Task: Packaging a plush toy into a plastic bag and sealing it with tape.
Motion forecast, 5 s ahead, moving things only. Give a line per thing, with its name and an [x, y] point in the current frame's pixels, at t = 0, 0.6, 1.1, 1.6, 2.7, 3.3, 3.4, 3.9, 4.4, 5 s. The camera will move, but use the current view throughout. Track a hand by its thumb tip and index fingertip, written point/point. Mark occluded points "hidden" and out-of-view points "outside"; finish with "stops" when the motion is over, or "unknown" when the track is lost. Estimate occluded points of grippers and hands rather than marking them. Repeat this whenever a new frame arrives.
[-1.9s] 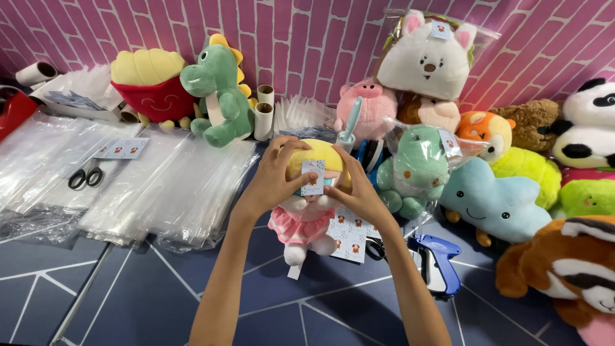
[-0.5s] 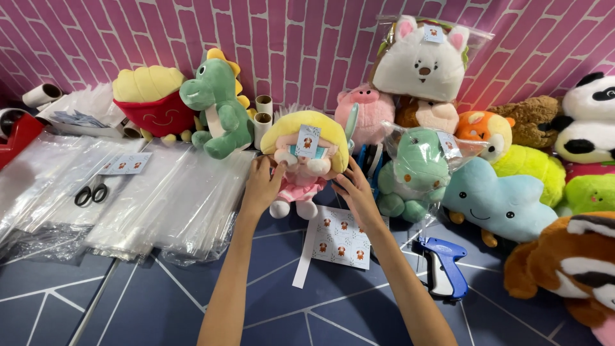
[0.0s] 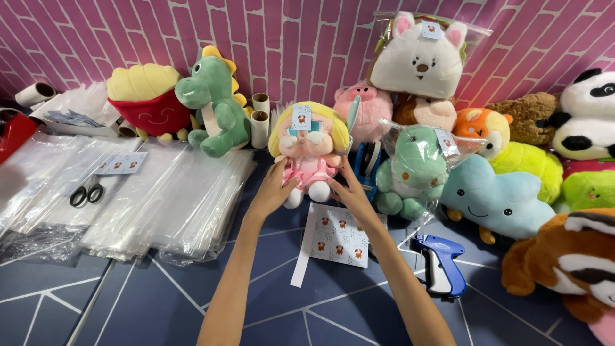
blonde plush doll in pink dress: [307, 152] [308, 149] [301, 148] [299, 143] stops
sheet of printed tags: [337, 235] [337, 235] [337, 235] [337, 235] [337, 240] [292, 230] [291, 227] [294, 220] stops
left hand: [300, 180]/[288, 159] [304, 194]/[290, 160] [299, 183]/[287, 161] [295, 171]/[285, 155] [310, 260]/[310, 229] [276, 253]/[265, 232] [278, 247]/[264, 230] [278, 240]/[270, 220] [277, 235]/[273, 217] [286, 225]/[275, 197]
right hand: [328, 179]/[344, 155] [325, 182]/[342, 157] [323, 180]/[338, 155] [321, 180]/[326, 161] [343, 269]/[336, 249] [305, 268]/[299, 242] [304, 262]/[299, 238] [305, 254]/[302, 230] [307, 252]/[306, 228] [312, 247]/[315, 218]

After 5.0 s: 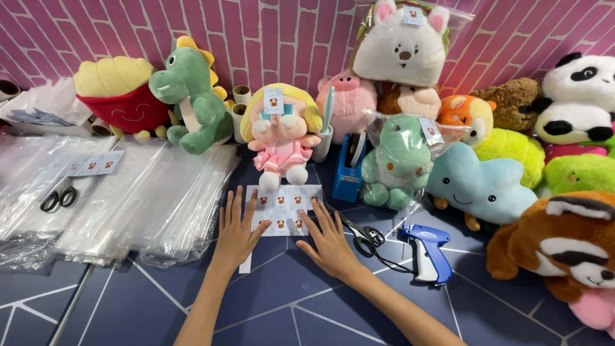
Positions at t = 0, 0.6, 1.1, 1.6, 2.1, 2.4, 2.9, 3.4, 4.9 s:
clear plastic bag: hidden hidden hidden hidden [111, 199] [125, 189] [268, 229] [310, 233] [327, 213]
left hand: [269, 219]/[257, 191] [257, 212]/[239, 184] [148, 223]/[120, 209] [103, 252]/[85, 240] [78, 225]/[80, 221] [115, 206]/[115, 199] [289, 287]/[289, 283] [280, 234]/[279, 204] [216, 197]/[230, 194]
right hand: [297, 241]/[299, 211] [299, 238]/[303, 207] [297, 239]/[300, 210] [278, 255]/[269, 234] [274, 251]/[267, 231] [276, 251]/[269, 230] [298, 228]/[283, 218] [332, 236]/[318, 224] [447, 155]/[453, 139]

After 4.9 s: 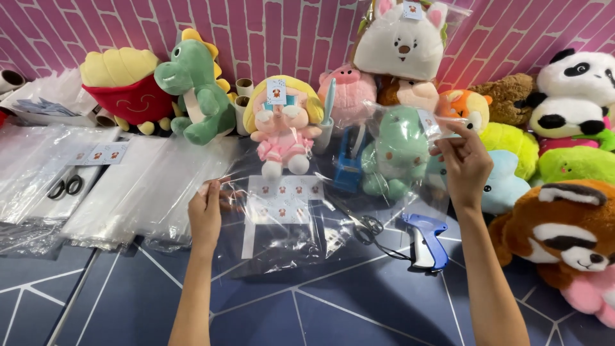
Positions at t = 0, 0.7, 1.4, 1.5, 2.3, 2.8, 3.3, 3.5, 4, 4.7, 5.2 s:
blonde plush doll in pink dress: [282, 126] [282, 126] [282, 126] [282, 126] [282, 126] [282, 126] [282, 126] [282, 126] [278, 126] [289, 108] [281, 120]
clear plastic bag: [327, 197] [310, 243] [303, 223] [317, 218] [287, 236] [287, 239] [285, 240] [285, 238] [284, 236] [284, 244] [289, 243]
left hand: [219, 181]/[232, 179] [307, 161]/[302, 131] [266, 127]/[265, 124] [271, 128]/[266, 125] [232, 161]/[249, 140] [229, 180]/[248, 151] [230, 163]/[244, 158] [225, 168]/[245, 149] [216, 186]/[238, 154] [217, 191]/[242, 162] [240, 187]/[252, 158]
right hand: [443, 141]/[449, 125] [341, 141]/[332, 138] [363, 125]/[365, 124] [370, 113]/[366, 111] [338, 144]/[337, 149] [332, 173]/[312, 156] [306, 191]/[305, 182] [310, 181]/[308, 170] [292, 141]/[300, 141] [288, 134]/[295, 121] [297, 142]/[295, 148]

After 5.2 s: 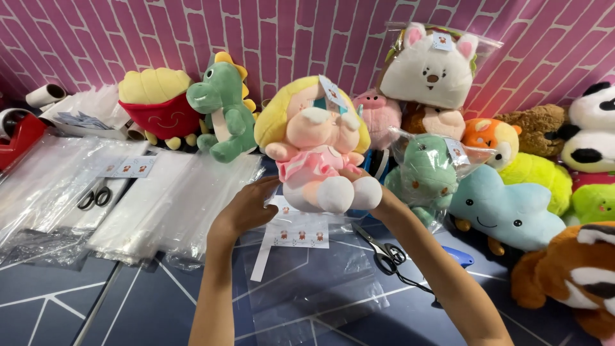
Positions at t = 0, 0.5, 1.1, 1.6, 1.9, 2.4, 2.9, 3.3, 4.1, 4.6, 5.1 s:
blonde plush doll in pink dress: [315, 144] [321, 163] [334, 162] [331, 165] [326, 171] [325, 178] [330, 179] [331, 181] [325, 183] [316, 185] [305, 193]
clear plastic bag: [315, 269] [314, 273] [318, 277] [316, 279] [312, 279] [312, 276] [312, 282] [310, 282] [311, 283] [310, 280] [310, 285]
left hand: [270, 209]/[283, 180] [289, 210]/[290, 195] [297, 224]/[296, 220] [296, 219]/[293, 215] [298, 239]/[288, 232] [314, 220]/[311, 219] [320, 221]/[331, 215] [332, 239]/[339, 221] [331, 214]/[328, 219] [288, 193]/[275, 203] [296, 218]/[286, 197]
right hand: [329, 167]/[326, 172] [329, 190]/[330, 184] [334, 189]/[341, 175] [327, 191]/[339, 177] [323, 196]/[337, 183] [324, 201]/[338, 185] [321, 202]/[337, 188] [322, 204]/[334, 191] [321, 212]/[333, 193] [318, 213]/[328, 191] [316, 222]/[317, 196]

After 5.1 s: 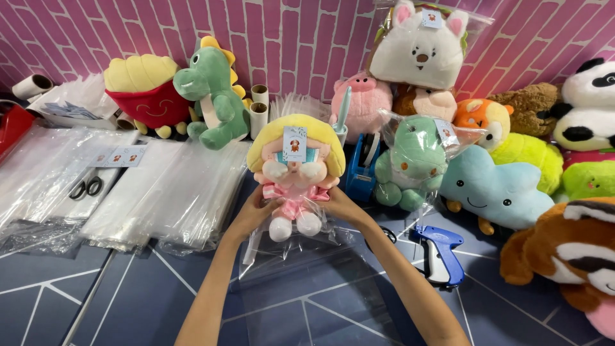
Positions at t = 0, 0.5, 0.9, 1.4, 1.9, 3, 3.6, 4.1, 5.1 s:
blonde plush doll in pink dress: [296, 178] [295, 180] [296, 186] [305, 181] [305, 177] [299, 180] [292, 195] [287, 195] [291, 182]
left hand: [288, 203]/[278, 182] [279, 202]/[271, 183] [285, 206]/[263, 174] [273, 204]/[264, 180] [271, 209]/[276, 191] [275, 205]/[272, 213] [263, 203]/[271, 204] [261, 207]/[266, 198] [271, 193]/[269, 191]
right hand: [308, 207]/[309, 181] [314, 188]/[315, 174] [310, 196]/[309, 184] [324, 187]/[324, 175] [325, 182]/[324, 175] [314, 181]/[316, 193] [310, 193]/[308, 183] [304, 192]/[302, 194] [315, 186]/[310, 192]

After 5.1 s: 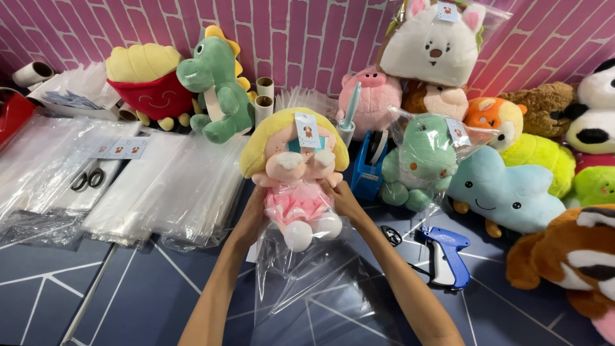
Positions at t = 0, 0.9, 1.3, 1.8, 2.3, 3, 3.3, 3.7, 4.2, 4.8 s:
blonde plush doll in pink dress: [296, 178] [296, 184] [299, 185] [296, 188] [299, 184] [296, 160] [297, 175] stops
clear plastic bag: [312, 266] [310, 269] [314, 270] [315, 270] [320, 269] [307, 247] [309, 249] [307, 251] [306, 249] [310, 236]
left hand: [276, 189]/[274, 186] [265, 185]/[282, 190] [262, 186]/[281, 198] [260, 186]/[275, 202] [264, 188]/[269, 202] [258, 159]/[263, 153] [253, 165]/[263, 170] [256, 166]/[264, 167] [273, 177]/[269, 159] [249, 164]/[254, 154]
right hand: [320, 182]/[315, 188] [319, 186]/[314, 190] [326, 186]/[316, 188] [323, 191]/[314, 184] [322, 187]/[315, 178] [321, 172]/[325, 146] [328, 188]/[326, 162] [329, 175]/[341, 132] [306, 179]/[304, 136] [304, 176]/[294, 146]

